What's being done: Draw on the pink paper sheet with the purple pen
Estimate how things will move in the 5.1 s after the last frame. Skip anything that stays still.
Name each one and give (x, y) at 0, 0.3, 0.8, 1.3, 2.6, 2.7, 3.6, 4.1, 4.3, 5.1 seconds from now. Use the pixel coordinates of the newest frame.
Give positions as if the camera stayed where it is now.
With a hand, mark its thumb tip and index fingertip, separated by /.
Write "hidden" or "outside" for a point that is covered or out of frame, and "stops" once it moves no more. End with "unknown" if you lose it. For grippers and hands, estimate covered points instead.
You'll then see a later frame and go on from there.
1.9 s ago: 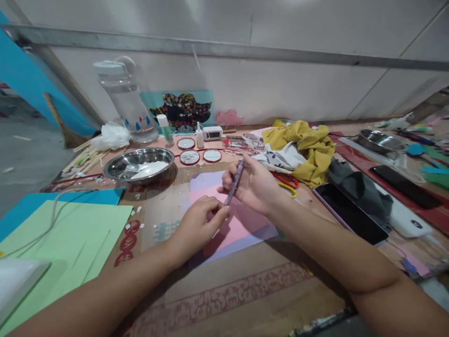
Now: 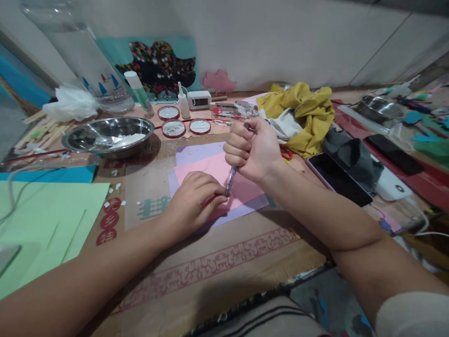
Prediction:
purple pen: (234, 167) (234, 167) (234, 167) (234, 167) (232, 141) (224, 153) (218, 163) stops
left hand: (226, 197)/(226, 198) (225, 197)/(225, 198) (225, 197)/(225, 199) (225, 197)/(225, 199) (193, 168)/(193, 165) (188, 167)/(187, 163) (185, 171)/(184, 167) stops
right hand: (241, 112)/(252, 135) (241, 112)/(252, 135) (241, 113)/(252, 135) (241, 115)/(252, 136) (217, 125)/(205, 151) (204, 143)/(195, 162) (190, 166)/(204, 170) stops

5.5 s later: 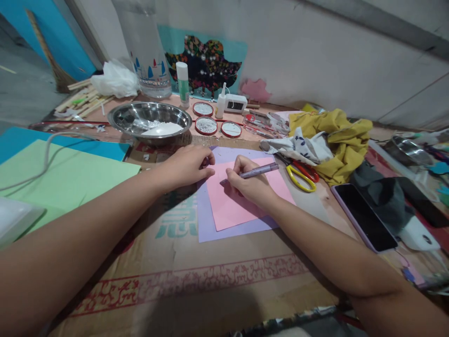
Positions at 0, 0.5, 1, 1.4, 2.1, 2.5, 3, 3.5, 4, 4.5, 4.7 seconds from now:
purple pen: (253, 172) (252, 171) (253, 169) (265, 162) (315, 159) (278, 154) (287, 156) (289, 202) (279, 197) stops
left hand: (213, 171)/(212, 166) (213, 171)/(211, 166) (213, 171)/(212, 166) (214, 171)/(212, 166) (215, 169)/(209, 159) (269, 229)/(274, 209) (270, 228)/(274, 208) (270, 222)/(269, 207) stops
right hand: (226, 170)/(236, 176) (227, 174)/(237, 179) (229, 177)/(240, 178) (236, 165)/(248, 169) (292, 143)/(281, 155) (269, 143)/(265, 137) (272, 143)/(271, 140) (269, 190)/(264, 187) (269, 188)/(259, 189) stops

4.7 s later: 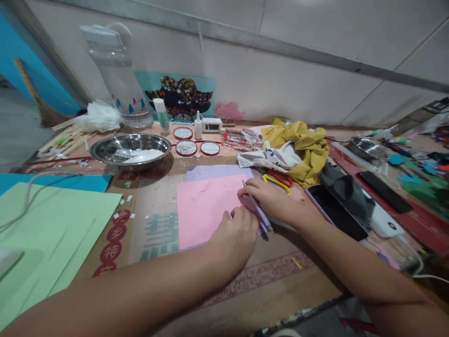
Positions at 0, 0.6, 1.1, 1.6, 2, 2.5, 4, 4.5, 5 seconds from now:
purple pen: (257, 207) (256, 205) (261, 204) (265, 183) (276, 186) (268, 183) stops
right hand: (246, 199)/(239, 200) (248, 195)/(240, 197) (249, 190)/(244, 191) (263, 165)/(241, 176) (258, 175)/(250, 182) (242, 182)/(252, 186) stops

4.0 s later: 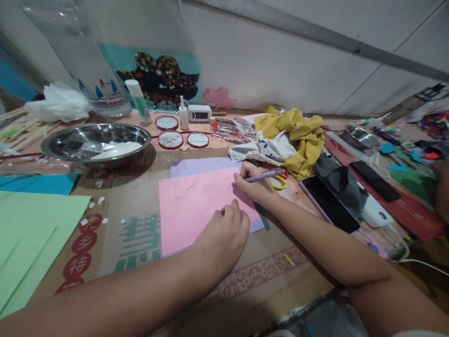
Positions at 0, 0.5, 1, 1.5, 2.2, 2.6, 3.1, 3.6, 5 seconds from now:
purple pen: (259, 177) (259, 177) (259, 176) (260, 176) (259, 179) (258, 181) (266, 170) (266, 169) (254, 180)
right hand: (235, 174)/(244, 179) (234, 174)/(244, 180) (236, 175)/(245, 179) (236, 178)/(245, 181) (234, 181)/(245, 185) (232, 183)/(244, 187) (241, 166)/(251, 173) (241, 161)/(247, 171) (228, 184)/(242, 187)

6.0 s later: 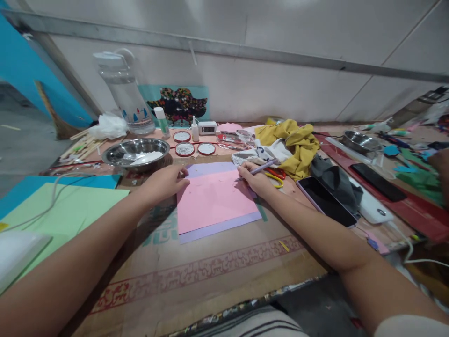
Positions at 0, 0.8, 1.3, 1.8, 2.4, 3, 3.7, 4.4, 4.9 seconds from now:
purple pen: (257, 170) (227, 185) (230, 186) (229, 187) (230, 188) (232, 186) (243, 172) (236, 186) (234, 187)
pink paper sheet: (215, 199) (224, 195) (222, 195) stops
left hand: (190, 179)/(187, 176) (197, 183)/(199, 175) stops
right hand: (237, 166)/(242, 175) (204, 188)/(214, 189) (208, 190)/(217, 191) (208, 191)/(217, 191) (210, 190)/(218, 191) (213, 188)/(220, 190) (216, 176)/(226, 179) (213, 190)/(224, 191) (212, 189)/(223, 191)

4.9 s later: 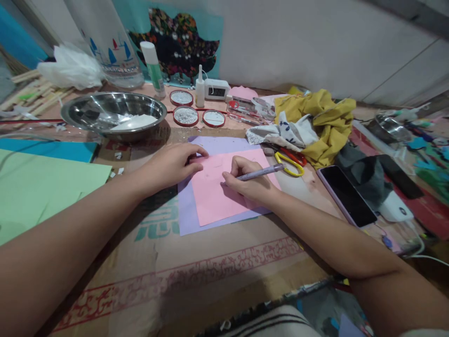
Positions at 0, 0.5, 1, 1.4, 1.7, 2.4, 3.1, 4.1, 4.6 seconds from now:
purple pen: (253, 174) (256, 175) (260, 173) (262, 171) (273, 166) (263, 173) (270, 171) (302, 151) (298, 153)
right hand: (223, 174)/(238, 177) (228, 174)/(241, 177) (232, 173)/(244, 177) (234, 171)/(245, 175) (239, 165)/(252, 171) (233, 172)/(246, 175) (243, 169)/(253, 173) (266, 140)/(274, 152) (268, 141)/(262, 144)

